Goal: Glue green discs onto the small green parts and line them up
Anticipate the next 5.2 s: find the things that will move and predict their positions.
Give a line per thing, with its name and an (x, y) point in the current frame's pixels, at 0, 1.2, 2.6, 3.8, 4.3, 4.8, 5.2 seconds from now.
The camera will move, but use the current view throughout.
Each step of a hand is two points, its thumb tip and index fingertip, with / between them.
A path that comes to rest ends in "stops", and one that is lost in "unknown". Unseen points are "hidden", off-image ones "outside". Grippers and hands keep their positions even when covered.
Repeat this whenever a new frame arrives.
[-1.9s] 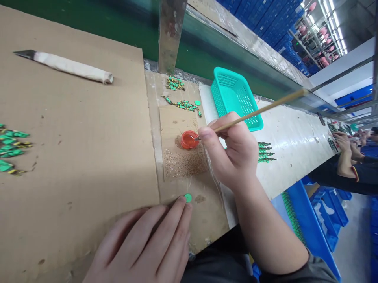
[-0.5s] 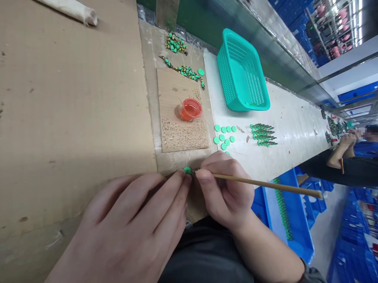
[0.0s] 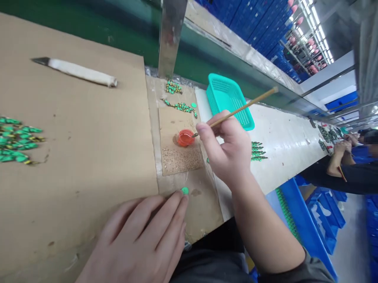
wooden glue applicator stick: (233, 113) (235, 193) (203, 215) (228, 233) (286, 272) (244, 207) (257, 187)
small green and gold figurine part: hidden hidden hidden hidden outside (187, 214) (195, 201)
left hand: (184, 230)/(192, 202) (179, 237)/(192, 210) (173, 237)/(192, 237) unknown
right hand: (197, 124)/(204, 138) (196, 193)/(201, 205) (194, 207)/(191, 210) (208, 213)/(207, 221) unknown

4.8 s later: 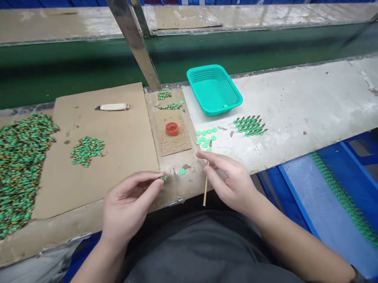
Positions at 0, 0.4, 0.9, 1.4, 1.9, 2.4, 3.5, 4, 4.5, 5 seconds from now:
wooden glue applicator stick: (207, 173) (209, 155) (213, 158) (214, 166) (206, 153) (196, 153) (182, 167) (209, 156) (202, 158) (191, 156)
small green and gold figurine part: (165, 178) (177, 172) (180, 170) (182, 170) (183, 170) hidden hidden (183, 172) (185, 174) (184, 174)
left hand: (165, 178)/(162, 177) (174, 174)/(174, 174) (177, 172)/(178, 171) (179, 174)/(180, 173) (180, 172)/(180, 173) (182, 171)/(181, 172) (180, 172)/(182, 175) (185, 175)/(183, 172) (182, 174)/(184, 173) (183, 175)/(184, 176)
right hand: (208, 167)/(195, 158) (204, 162)/(202, 151) (205, 168)/(202, 175) (206, 172)/(202, 175) (192, 167)/(194, 174) (182, 168)/(181, 172) (180, 174)/(174, 171) (195, 170)/(198, 177) (187, 172)/(183, 175) (184, 172)/(182, 179)

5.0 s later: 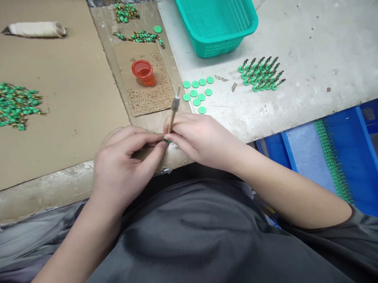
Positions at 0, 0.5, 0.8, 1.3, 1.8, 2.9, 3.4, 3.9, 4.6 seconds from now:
wooden glue applicator stick: (173, 116) (212, 105) (226, 126) (223, 131) (218, 134) (296, 152) (286, 130) (244, 153) (255, 95)
green disc: (168, 141) (168, 141) (168, 139) (172, 156) (171, 174) hidden hidden hidden hidden
small green and gold figurine part: (165, 141) (164, 140) (165, 137) (163, 150) (156, 164) hidden hidden hidden hidden
green disc: (202, 110) (202, 110) (202, 110) (202, 110) (202, 110) hidden (201, 106) (174, 130) (159, 134)
left hand: (164, 141)/(165, 142) (162, 143)/(168, 135) (161, 138)/(163, 140) (151, 146)/(157, 154) (152, 156)/(165, 159) (266, 74)/(253, 83) (199, 100)/(196, 103) (172, 129)/(174, 132) (144, 135)/(154, 135)
right hand: (163, 137)/(163, 147) (180, 125)/(179, 133) (196, 137)/(191, 143) (196, 138)/(190, 143) (196, 139)/(189, 144) (280, 151)/(270, 153) (274, 149)/(262, 136) (244, 174)/(223, 170) (240, 80)/(243, 91)

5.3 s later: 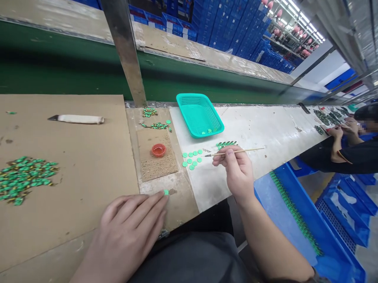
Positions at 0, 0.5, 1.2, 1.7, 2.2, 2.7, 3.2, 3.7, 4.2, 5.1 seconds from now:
wooden glue applicator stick: (233, 153) (182, 127) (171, 131) (172, 131) (188, 139) (195, 186) (194, 189) (198, 177) (165, 128) (183, 134)
left hand: (161, 212)/(168, 199) (160, 217)/(169, 201) (158, 218)/(168, 209) (159, 218)/(169, 208) (159, 216)/(167, 204) (161, 216)/(171, 201) (162, 215)/(170, 201) (163, 213)/(169, 198) (161, 216)/(169, 202) (160, 215)/(170, 203)
right hand: (229, 148)/(222, 152) (162, 132)/(173, 142) (154, 140)/(164, 150) (154, 141)/(163, 151) (165, 147)/(171, 156) (170, 191)/(172, 196) (168, 193)/(172, 199) (175, 181)/(174, 183) (151, 138)/(161, 146) (163, 146)/(169, 154)

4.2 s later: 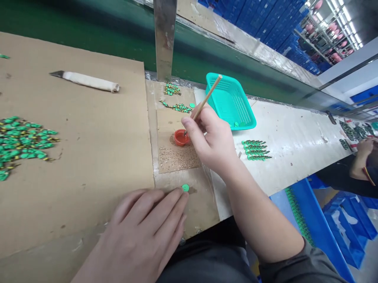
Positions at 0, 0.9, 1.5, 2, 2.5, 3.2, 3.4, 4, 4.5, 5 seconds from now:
wooden glue applicator stick: (202, 107) (232, 118) (229, 185) (224, 184) (257, 178) (209, 216) (207, 214) (203, 224) (206, 219) (214, 232)
left hand: (180, 218)/(188, 201) (179, 217)/(189, 202) (181, 216)/(194, 198) (181, 216)/(193, 198) (182, 214)/(189, 198) (179, 222)/(185, 213) (180, 227)/(182, 222) outside outside unknown
right hand: (182, 117)/(192, 131) (199, 130)/(205, 142) (196, 189)/(200, 198) (194, 187)/(198, 197) (230, 173)/(221, 174) (193, 208)/(184, 214) (191, 207)/(185, 213) (182, 219)/(178, 220) (185, 216)/(181, 217) (190, 219)/(184, 230)

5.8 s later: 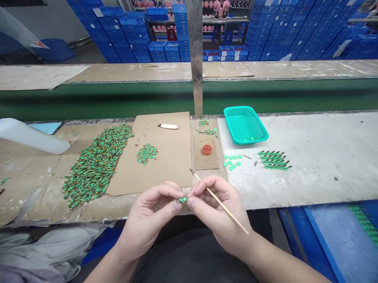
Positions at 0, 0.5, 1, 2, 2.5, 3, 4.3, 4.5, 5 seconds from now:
wooden glue applicator stick: (219, 201) (224, 199) (231, 177) (230, 175) (231, 179) (236, 176) (217, 185) (209, 190) (230, 166)
small green and gold figurine part: (183, 200) (191, 197) (194, 186) (207, 183) (208, 184) (210, 185) hidden hidden (207, 185)
left hand: (182, 204)/(180, 200) (190, 199)/(187, 196) (196, 187)/(191, 186) (205, 184)/(208, 185) (204, 187)/(210, 188) (208, 186)/(209, 187) (206, 185)/(208, 187) (205, 185)/(208, 187) (205, 187)/(208, 183)
right hand: (178, 207)/(194, 196) (187, 202)/(202, 196) (230, 179)/(223, 171) (221, 183)/(219, 187) (221, 186)/(219, 190) (220, 185)/(219, 190) (209, 186)/(205, 190) (207, 186)/(203, 192) (213, 180)/(219, 189)

